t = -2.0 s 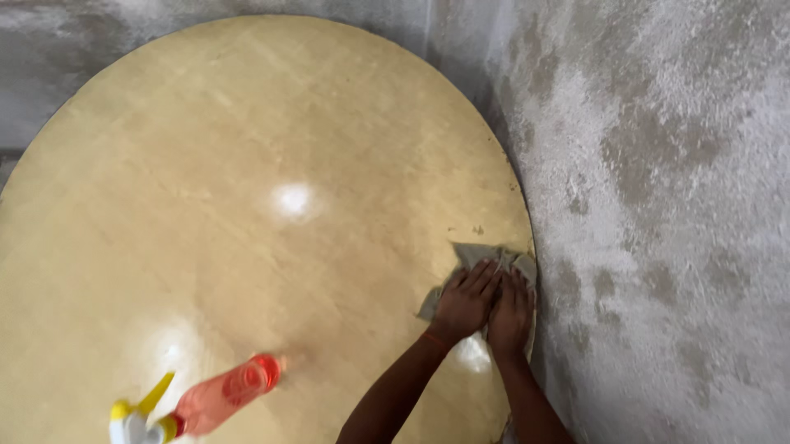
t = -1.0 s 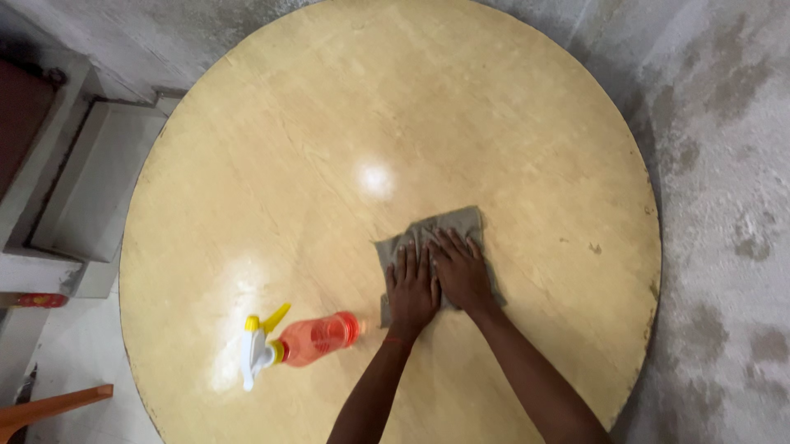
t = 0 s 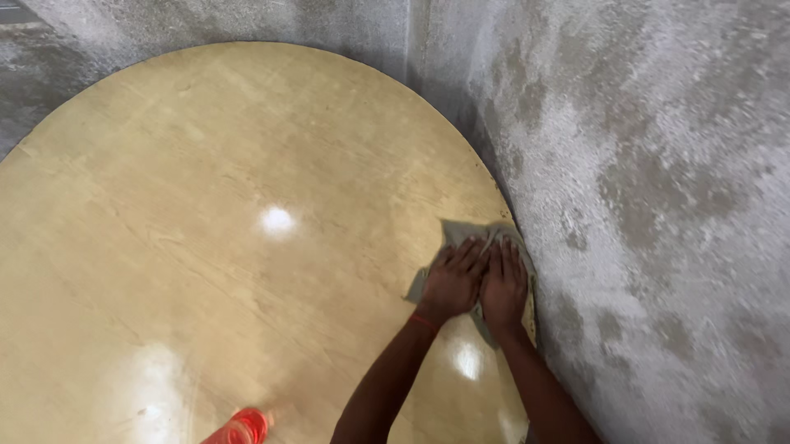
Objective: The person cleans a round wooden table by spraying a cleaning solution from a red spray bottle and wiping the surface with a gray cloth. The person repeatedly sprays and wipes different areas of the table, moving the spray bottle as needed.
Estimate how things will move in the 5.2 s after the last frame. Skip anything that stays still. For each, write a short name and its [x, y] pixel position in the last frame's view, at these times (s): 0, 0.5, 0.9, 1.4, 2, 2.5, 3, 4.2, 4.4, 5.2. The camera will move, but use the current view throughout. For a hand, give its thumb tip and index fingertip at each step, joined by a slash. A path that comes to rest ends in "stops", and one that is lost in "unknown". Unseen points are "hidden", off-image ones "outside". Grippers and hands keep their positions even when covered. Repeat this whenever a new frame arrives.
gray cloth: [475, 269] [384, 203] [313, 303] [440, 410] [461, 253] [313, 276] [364, 443] [308, 255] [273, 331] [448, 398]
left hand: [481, 277]/[488, 249] [384, 204]/[382, 179] [317, 311]/[300, 284] [443, 434]/[442, 392] [466, 261]/[474, 230] [311, 288]/[294, 259] outside/[348, 420] [305, 263]/[288, 236] [275, 342]/[248, 319] [451, 420]/[455, 380]
right hand: [493, 266]/[497, 242] [393, 192]/[391, 176] [315, 291]/[307, 277] [452, 406]/[452, 383] [480, 250]/[484, 231] [319, 272]/[307, 254] [373, 436]/[364, 412] [311, 248]/[299, 232] [278, 323]/[263, 310] [462, 398]/[466, 372]

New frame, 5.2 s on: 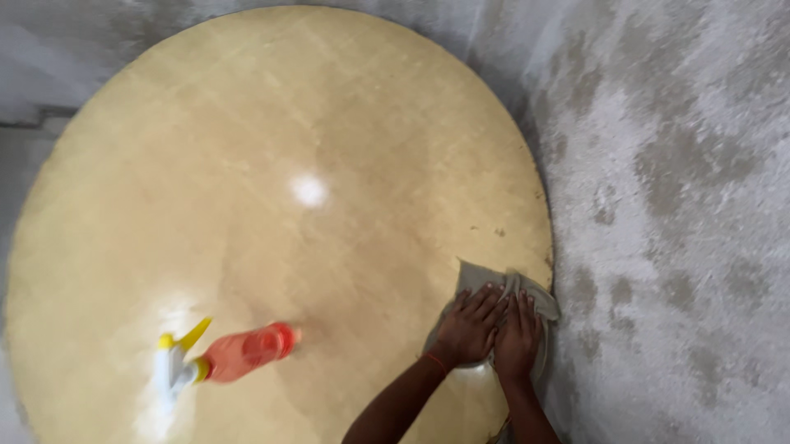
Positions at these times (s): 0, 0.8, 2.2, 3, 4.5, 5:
gray cloth: [494, 316] [385, 171] [440, 287] [366, 416] [375, 397] [363, 395]
red spray bottle: [235, 355] [235, 355] [235, 355] [235, 355] [344, 260] [259, 265]
left hand: [495, 332]/[504, 300] [385, 179]/[377, 156] [439, 297]/[438, 269] [347, 407]/[317, 383] [362, 182]/[352, 184] [255, 233]/[222, 210]
right hand: [505, 321]/[513, 297] [390, 169]/[385, 155] [450, 281]/[447, 264] [387, 392]/[378, 378] [338, 294]/[358, 263] [365, 387]/[357, 366]

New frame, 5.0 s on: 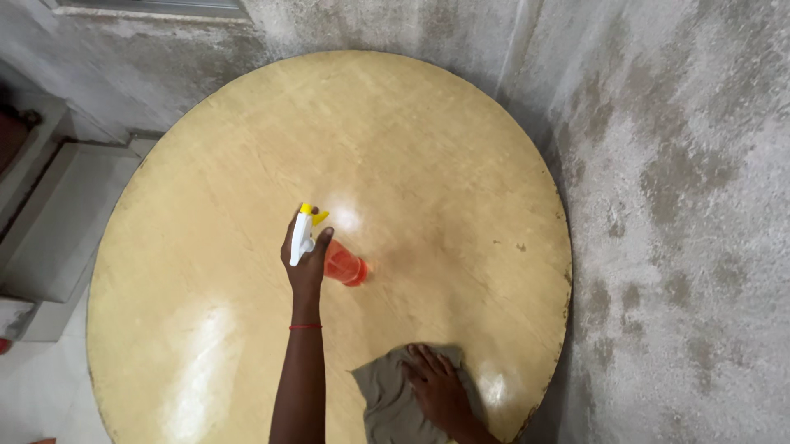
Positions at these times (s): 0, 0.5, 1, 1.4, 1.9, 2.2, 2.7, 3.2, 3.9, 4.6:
gray cloth: [411, 392] [420, 387] [507, 267] [474, 147] [479, 214] [507, 162] [427, 147] [494, 204] [399, 141] [488, 185]
left hand: [331, 229]/[305, 208] [418, 385]/[411, 360] [509, 265]/[516, 244] [475, 142]/[475, 124] [484, 214]/[480, 192] [515, 154]/[517, 137] [430, 140]/[419, 126] [498, 200]/[497, 180] [399, 136]/[388, 122] [487, 183]/[488, 161]
right hand: [413, 386]/[405, 366] [426, 365]/[423, 345] [530, 262]/[534, 246] [488, 140]/[489, 125] [492, 202]/[493, 189] [525, 154]/[531, 136] [431, 135]/[428, 124] [509, 193]/[516, 177] [401, 132]/[398, 117] [497, 174]/[503, 154]

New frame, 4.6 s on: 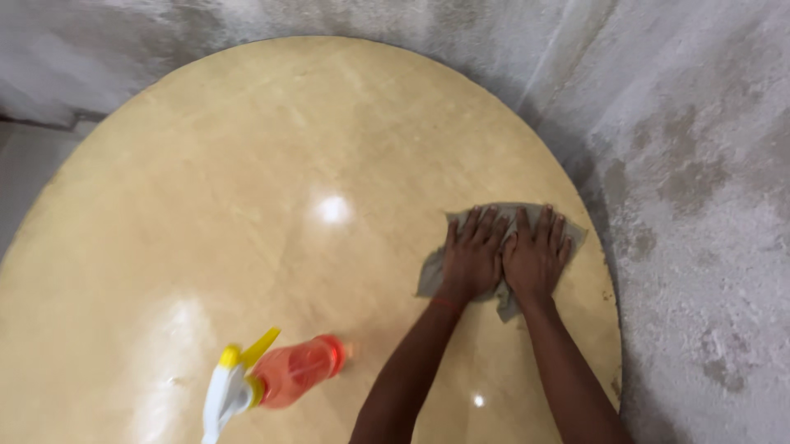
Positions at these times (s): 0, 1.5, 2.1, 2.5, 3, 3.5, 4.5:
gray cloth: [501, 253] [464, 204] [403, 221] [488, 256] [463, 154] [351, 232] [468, 163]
left hand: [500, 249]/[503, 220] [472, 192]/[472, 172] [406, 208]/[399, 187] [490, 251]/[488, 224] [462, 142]/[461, 122] [351, 230]/[328, 214] [470, 151]/[466, 131]
right hand: [512, 235]/[522, 209] [482, 178]/[478, 165] [411, 193]/[402, 181] [496, 238]/[507, 210] [469, 135]/[477, 113] [343, 216]/[332, 199] [478, 144]/[487, 123]

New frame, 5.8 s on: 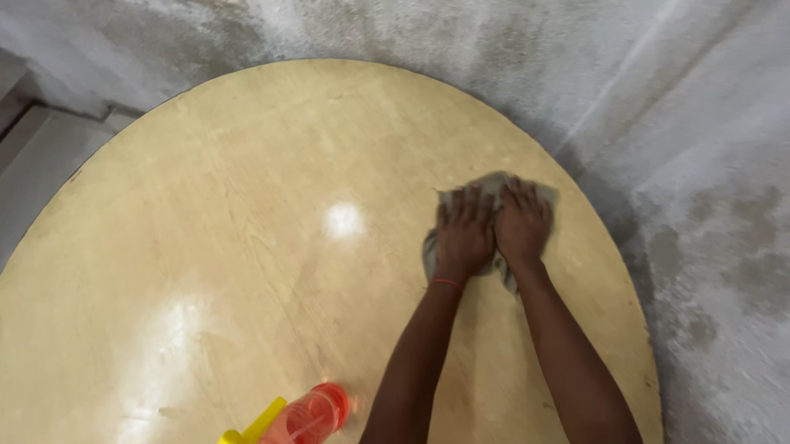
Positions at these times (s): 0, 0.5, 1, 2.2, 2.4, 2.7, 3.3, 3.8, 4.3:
gray cloth: [489, 228] [371, 274] [473, 308] [471, 355] [450, 309] [391, 318] [566, 376] [511, 201] [472, 258]
left hand: [494, 219]/[491, 192] [373, 266]/[353, 244] [484, 302]/[476, 270] [482, 355]/[477, 321] [456, 305]/[451, 277] [395, 313]/[383, 283] [575, 378]/[583, 342] [518, 195]/[519, 168] [488, 257]/[477, 224]
right hand: [506, 205]/[505, 187] [376, 250]/[364, 238] [495, 285]/[488, 265] [492, 329]/[486, 311] [467, 280]/[463, 266] [399, 287]/[392, 275] [589, 355]/[605, 329] [526, 180]/[538, 157] [489, 230]/[482, 212]

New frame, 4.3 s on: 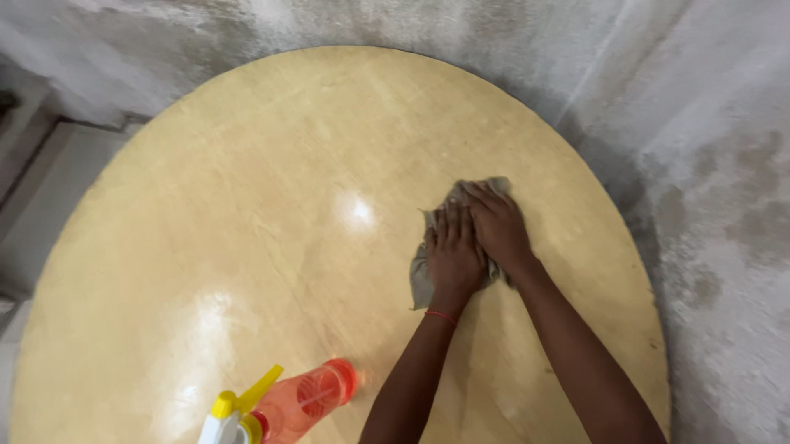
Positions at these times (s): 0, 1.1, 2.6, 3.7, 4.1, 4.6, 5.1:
gray cloth: [463, 241] [422, 251] [492, 252] [369, 317] [422, 295] [370, 437] outside
red spray bottle: [294, 406] [294, 406] [294, 406] [294, 406] [294, 406] [294, 406] [274, 390]
left hand: [478, 238]/[465, 207] [437, 241]/[428, 215] [501, 249]/[503, 224] [390, 309]/[365, 283] [432, 288]/[423, 259] [393, 425]/[374, 393] [262, 401]/[207, 362]
right hand: [477, 212]/[469, 195] [434, 218]/[424, 205] [511, 236]/[520, 207] [370, 283]/[355, 269] [437, 257]/[429, 238] [385, 386]/[369, 368] [278, 415]/[296, 354]

